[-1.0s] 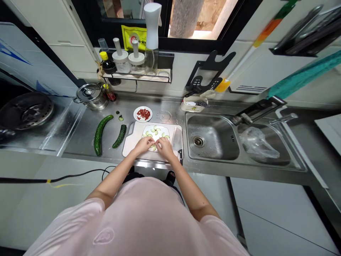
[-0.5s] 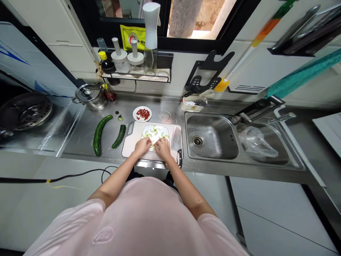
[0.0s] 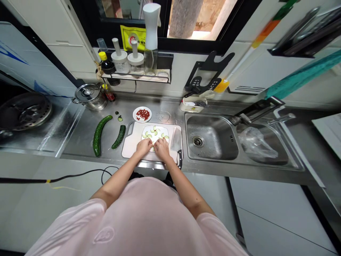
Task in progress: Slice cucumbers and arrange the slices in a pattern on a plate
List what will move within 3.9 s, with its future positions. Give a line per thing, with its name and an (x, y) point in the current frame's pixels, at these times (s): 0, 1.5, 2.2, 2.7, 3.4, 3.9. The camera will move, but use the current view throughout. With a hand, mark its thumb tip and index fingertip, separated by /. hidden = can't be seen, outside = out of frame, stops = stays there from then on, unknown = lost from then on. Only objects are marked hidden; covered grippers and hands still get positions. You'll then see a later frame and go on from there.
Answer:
left hand: (152, 145)/(151, 144) (152, 145)/(152, 144) (152, 145)/(152, 144) (151, 144)/(151, 143) (140, 127)/(141, 125) (138, 119)/(138, 120)
right hand: (154, 145)/(155, 146) (155, 145)/(155, 145) (155, 145)/(156, 145) (157, 144)/(158, 144) (163, 144)/(163, 145) (165, 144)/(165, 145)

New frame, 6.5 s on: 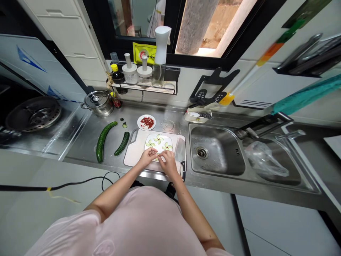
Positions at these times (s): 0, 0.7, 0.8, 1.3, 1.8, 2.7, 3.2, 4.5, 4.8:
left hand: (159, 155)/(157, 152) (155, 154)/(154, 151) (153, 151)/(152, 148) (146, 143)/(145, 138) (148, 143)/(146, 137) stops
right hand: (160, 157)/(158, 156) (157, 155)/(156, 156) (156, 152)/(155, 153) (153, 144)/(153, 145) stops

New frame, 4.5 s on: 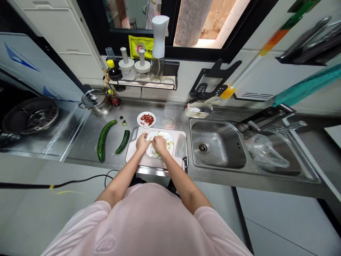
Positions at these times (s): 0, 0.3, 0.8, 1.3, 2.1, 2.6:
left hand: (150, 141)/(147, 134) (150, 141)/(147, 134) (146, 140)/(143, 134) (144, 146)/(141, 142) (149, 153)/(147, 148) (149, 152)/(147, 146)
right hand: (154, 141)/(155, 141) (154, 141)/(155, 141) (159, 138)/(159, 139) (177, 149)/(178, 146) (170, 155)/(172, 151) (172, 154)/(174, 150)

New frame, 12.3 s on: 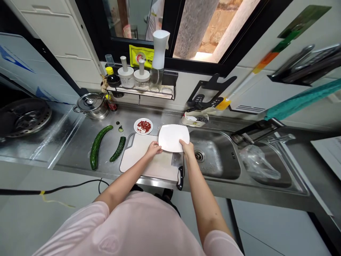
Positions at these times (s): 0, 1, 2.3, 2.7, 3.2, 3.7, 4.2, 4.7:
white square plate: (174, 138) (166, 131) stops
short cut cucumber: (119, 149) (119, 149) (119, 149) (119, 149) (119, 149) (119, 148) (119, 149) (137, 152)
left hand: (163, 146)/(159, 144) (157, 136)/(154, 134) (154, 137)/(154, 132) (154, 136)/(154, 132) (141, 137)/(139, 134) (127, 144)/(121, 139) (125, 145)/(120, 140) (144, 154)/(146, 146)
right hand: (179, 140)/(182, 139) (174, 137)/(175, 135) (172, 135)/(174, 132) unknown

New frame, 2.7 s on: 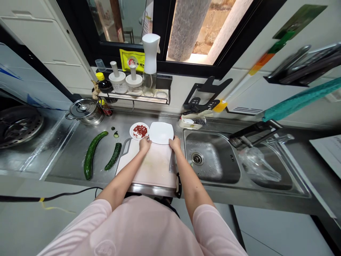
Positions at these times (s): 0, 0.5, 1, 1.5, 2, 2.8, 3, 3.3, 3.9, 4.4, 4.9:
short cut cucumber: (115, 157) (115, 157) (114, 156) (114, 156) (133, 159) (137, 163) stops
cleaver with black handle: (175, 167) (175, 167) (175, 167) (175, 167) (176, 166) (168, 165) (162, 164) (157, 162) (154, 162) (154, 164) (156, 168)
left hand: (150, 141)/(150, 137) (136, 143)/(135, 139) (123, 151)/(116, 146) (120, 152)/(115, 147) (140, 161)/(141, 153) (145, 167)/(147, 159) (148, 164)/(148, 159) stops

